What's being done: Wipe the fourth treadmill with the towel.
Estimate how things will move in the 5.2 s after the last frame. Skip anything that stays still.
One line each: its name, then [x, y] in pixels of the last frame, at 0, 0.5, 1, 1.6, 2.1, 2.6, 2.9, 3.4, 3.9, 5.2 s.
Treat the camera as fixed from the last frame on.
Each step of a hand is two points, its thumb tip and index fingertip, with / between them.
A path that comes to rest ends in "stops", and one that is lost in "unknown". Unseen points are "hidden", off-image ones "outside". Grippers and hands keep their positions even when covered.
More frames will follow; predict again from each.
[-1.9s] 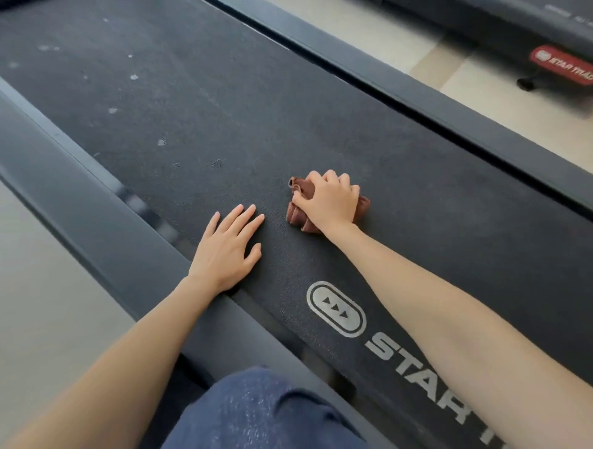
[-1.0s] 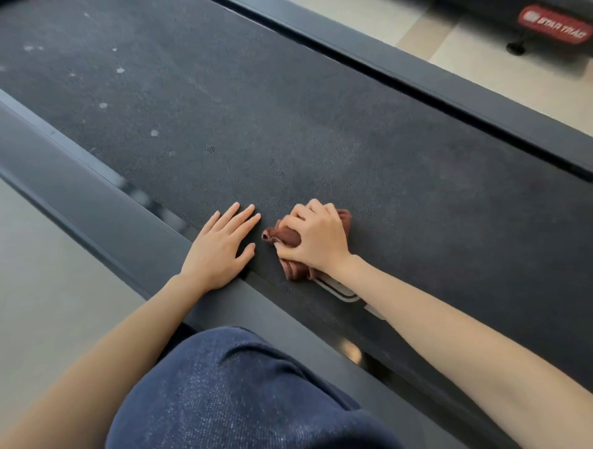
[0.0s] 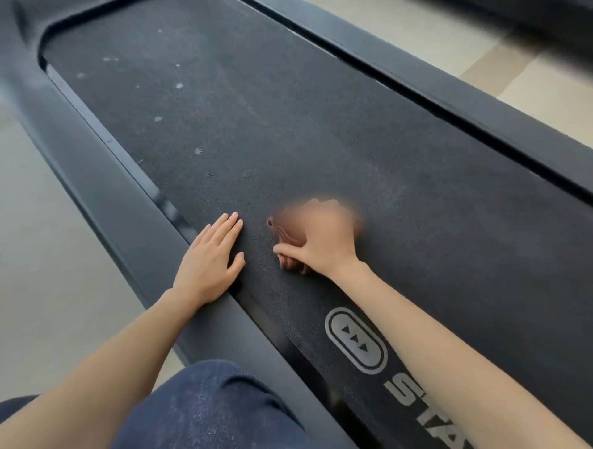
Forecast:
brown towel: [310, 236] [361, 206] [341, 196] [363, 171] [289, 278] [260, 229] [243, 261] [227, 175] [216, 184] [204, 194]
left hand: [242, 250]/[238, 220] [290, 234]/[296, 208] [286, 212]/[293, 188] [228, 218]/[253, 204] [235, 221]/[259, 205] [209, 208]/[234, 209] [163, 199]/[184, 190] [164, 185]/[173, 166] [166, 184]/[167, 163] [160, 188]/[160, 171]
right hand: [275, 246]/[293, 223] [334, 194]/[348, 187] [319, 179]/[332, 177] [342, 153]/[363, 149] [271, 265]/[288, 256] [242, 208]/[260, 207] [230, 247]/[243, 240] [205, 164]/[225, 160] [192, 173]/[207, 170] [184, 186]/[199, 180]

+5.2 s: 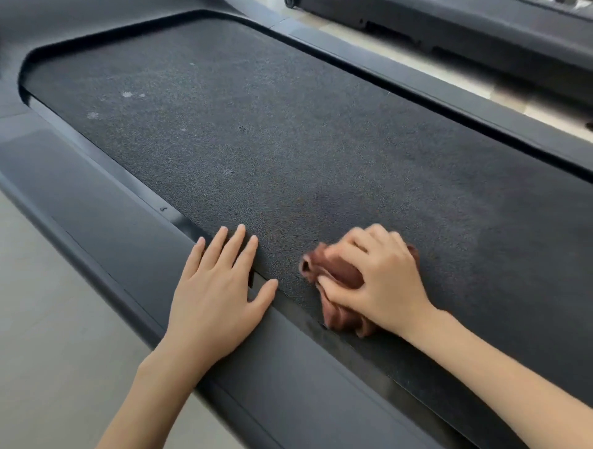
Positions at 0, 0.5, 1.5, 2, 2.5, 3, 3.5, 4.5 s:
brown towel: [354, 285] [403, 248] [458, 173] [457, 276] [403, 156] [300, 225] [387, 174] [237, 195]
left hand: [271, 280]/[247, 249] [342, 267]/[332, 231] [386, 256]/[381, 224] [384, 258]/[379, 224] [354, 251]/[359, 210] [232, 226]/[220, 186] [176, 204]/[181, 177] [150, 199]/[168, 177]
right hand: [320, 275]/[332, 261] [375, 233]/[382, 226] [434, 156]/[447, 153] [428, 255]/[437, 249] [379, 139]/[390, 132] [271, 215]/[284, 212] [364, 154]/[378, 151] [207, 183]/[225, 180]

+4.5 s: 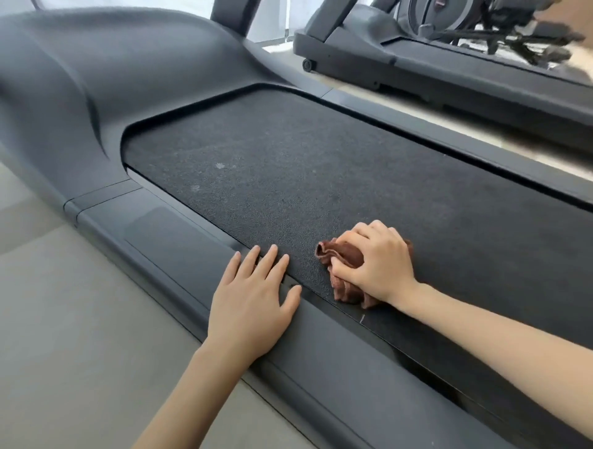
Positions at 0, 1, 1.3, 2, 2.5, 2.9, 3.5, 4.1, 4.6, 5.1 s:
brown towel: [359, 268] [355, 274] [301, 214] [389, 292] [356, 187] [451, 255] [359, 182] [336, 174] [251, 224] [268, 238]
left hand: [300, 283]/[287, 252] [289, 284]/[260, 263] [288, 282]/[260, 264] [298, 271]/[270, 240] [344, 255]/[331, 233] [341, 257]/[333, 229] [324, 265]/[326, 236] [179, 213]/[172, 193] [183, 212]/[186, 187] [144, 208]/[158, 182]
right hand: [332, 258]/[340, 252] [328, 267]/[333, 257] [275, 206]/[286, 202] [364, 279]/[368, 269] [335, 173]/[343, 173] [430, 249]/[429, 240] [337, 167]/[346, 163] [311, 160]/[322, 161] [223, 216]/[237, 213] [236, 230]/[255, 224]

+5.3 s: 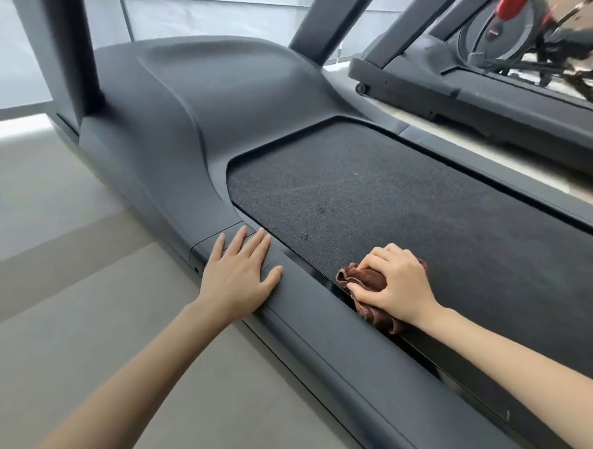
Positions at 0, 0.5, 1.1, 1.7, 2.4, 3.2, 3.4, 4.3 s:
brown towel: [378, 294] [295, 200] [327, 247] [256, 169] [320, 244] [305, 192] [309, 202] [344, 209]
left hand: [280, 265]/[271, 225] [279, 241]/[256, 210] [241, 201]/[220, 169] [224, 198]/[203, 176] [254, 189]/[240, 172] [264, 188]/[255, 166] [268, 182]/[261, 160] [274, 191]/[261, 181]
right hand: [348, 281]/[363, 277] [269, 192]/[281, 190] [298, 236]/[307, 233] [230, 153]/[243, 162] [296, 235]/[306, 231] [282, 176]/[292, 181] [287, 186]/[296, 189] [327, 194]/[333, 196]

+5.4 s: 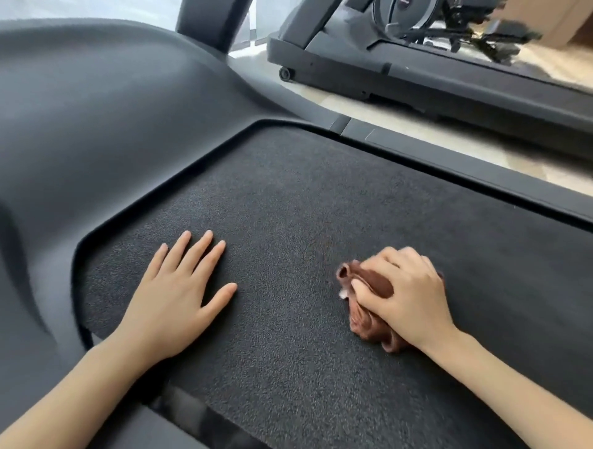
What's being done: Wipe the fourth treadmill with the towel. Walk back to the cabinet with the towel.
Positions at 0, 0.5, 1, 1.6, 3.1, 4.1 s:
brown towel: [382, 303] [424, 237] [331, 276] outside hidden hidden
left hand: [236, 281]/[220, 249] [234, 284]/[219, 249] [230, 289]/[216, 250] [289, 389]/[287, 329] unknown
right hand: [356, 282]/[363, 278] [403, 214]/[410, 218] [304, 251]/[314, 252] outside unknown

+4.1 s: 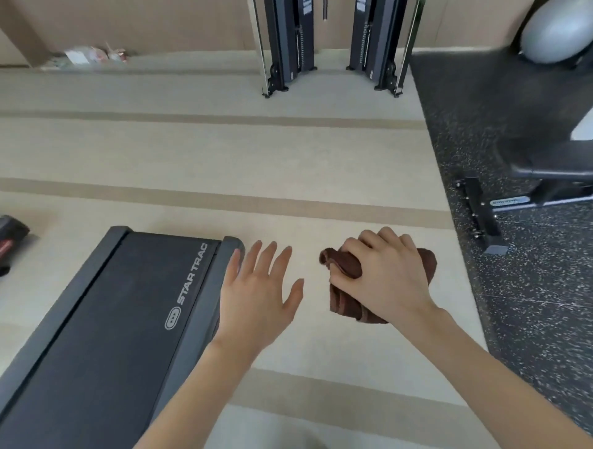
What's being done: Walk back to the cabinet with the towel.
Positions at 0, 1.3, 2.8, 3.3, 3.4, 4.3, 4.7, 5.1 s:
brown towel: [371, 282] [250, 103] [189, 31] [169, 11] [165, 8] outside outside outside
left hand: [294, 276]/[280, 253] [197, 101]/[199, 112] [171, 44]/[169, 48] [150, 21]/[147, 23] [147, 15]/[144, 17] [116, 2]/[114, 6] [109, 13]/[107, 18] [97, 8]/[95, 13]
right hand: [336, 262]/[349, 260] [227, 97]/[237, 99] [181, 25]/[185, 29] [161, 9]/[162, 7] [157, 5]/[159, 5] outside outside/[116, 0] outside

